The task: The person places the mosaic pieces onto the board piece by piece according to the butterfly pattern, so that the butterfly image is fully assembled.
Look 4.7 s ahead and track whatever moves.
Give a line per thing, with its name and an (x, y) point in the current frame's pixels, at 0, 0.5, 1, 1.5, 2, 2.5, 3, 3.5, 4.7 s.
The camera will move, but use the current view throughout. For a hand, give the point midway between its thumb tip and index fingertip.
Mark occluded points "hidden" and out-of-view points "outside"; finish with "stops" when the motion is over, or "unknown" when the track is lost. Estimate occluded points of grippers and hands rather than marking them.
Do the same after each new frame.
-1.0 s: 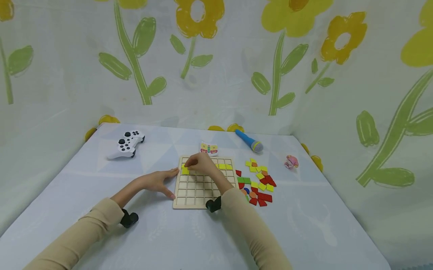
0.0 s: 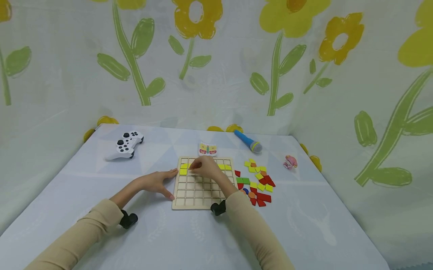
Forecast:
orange round tile: (253, 165) (253, 165) (253, 165) (254, 165) (253, 164) (254, 164) (242, 164) (219, 168) (192, 172)
right hand: (188, 171) (208, 172) (228, 171) (250, 168) (251, 165) (251, 165) (241, 162) (216, 167) (190, 171)

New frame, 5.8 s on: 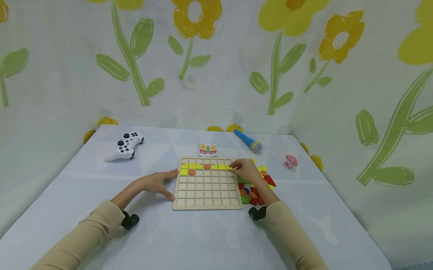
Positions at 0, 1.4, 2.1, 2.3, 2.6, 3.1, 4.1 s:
yellow square tile: hidden (251, 171) (224, 169) (215, 172) (203, 173) (199, 172) (200, 173)
right hand: (229, 170) (248, 171) (223, 168) (214, 170) (203, 171) (198, 170) (215, 175)

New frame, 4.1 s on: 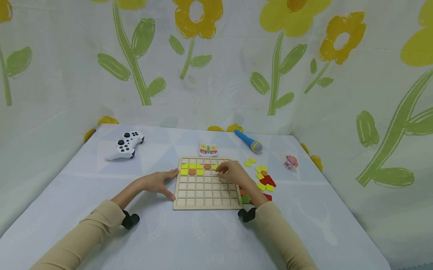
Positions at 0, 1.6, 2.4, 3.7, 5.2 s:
green square tile: hidden (241, 178) (212, 173) (208, 173) (208, 173)
right hand: (215, 174) (239, 176) (211, 170) (209, 170) (251, 184)

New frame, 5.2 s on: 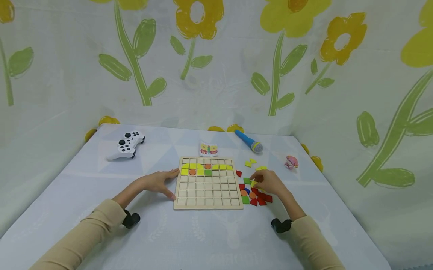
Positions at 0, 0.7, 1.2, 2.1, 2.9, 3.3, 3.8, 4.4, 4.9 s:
yellow square tile: (254, 184) (233, 175) (218, 172) stops
orange round tile: (244, 193) (244, 193) (244, 193) (244, 193) (244, 193) (244, 192) (244, 192) (240, 182) (225, 174)
right hand: (251, 184) (231, 173) (217, 170) (217, 173) (239, 191) (241, 193) (242, 195) (238, 182) (223, 172)

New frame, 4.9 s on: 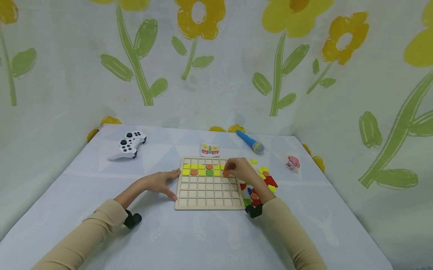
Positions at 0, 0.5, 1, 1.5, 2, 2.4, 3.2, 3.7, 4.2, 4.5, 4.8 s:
yellow square tile: hidden hidden hidden hidden (262, 187) (263, 187) (245, 178) (233, 173) stops
right hand: (224, 172) (223, 173) (230, 173) (244, 177) (261, 187) (261, 188) (244, 176) (231, 171) (230, 172) (232, 171) (240, 166)

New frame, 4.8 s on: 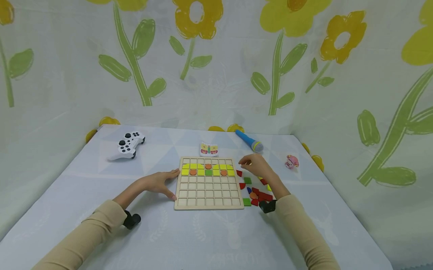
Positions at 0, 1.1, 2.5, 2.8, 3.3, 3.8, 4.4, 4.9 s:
yellow quarter-circle tile: hidden (259, 169) (224, 174) (207, 173) (189, 178) (186, 179) stops
right hand: (239, 166) (257, 170) (223, 172) (206, 174) (187, 177) (183, 178) (183, 179) (196, 175)

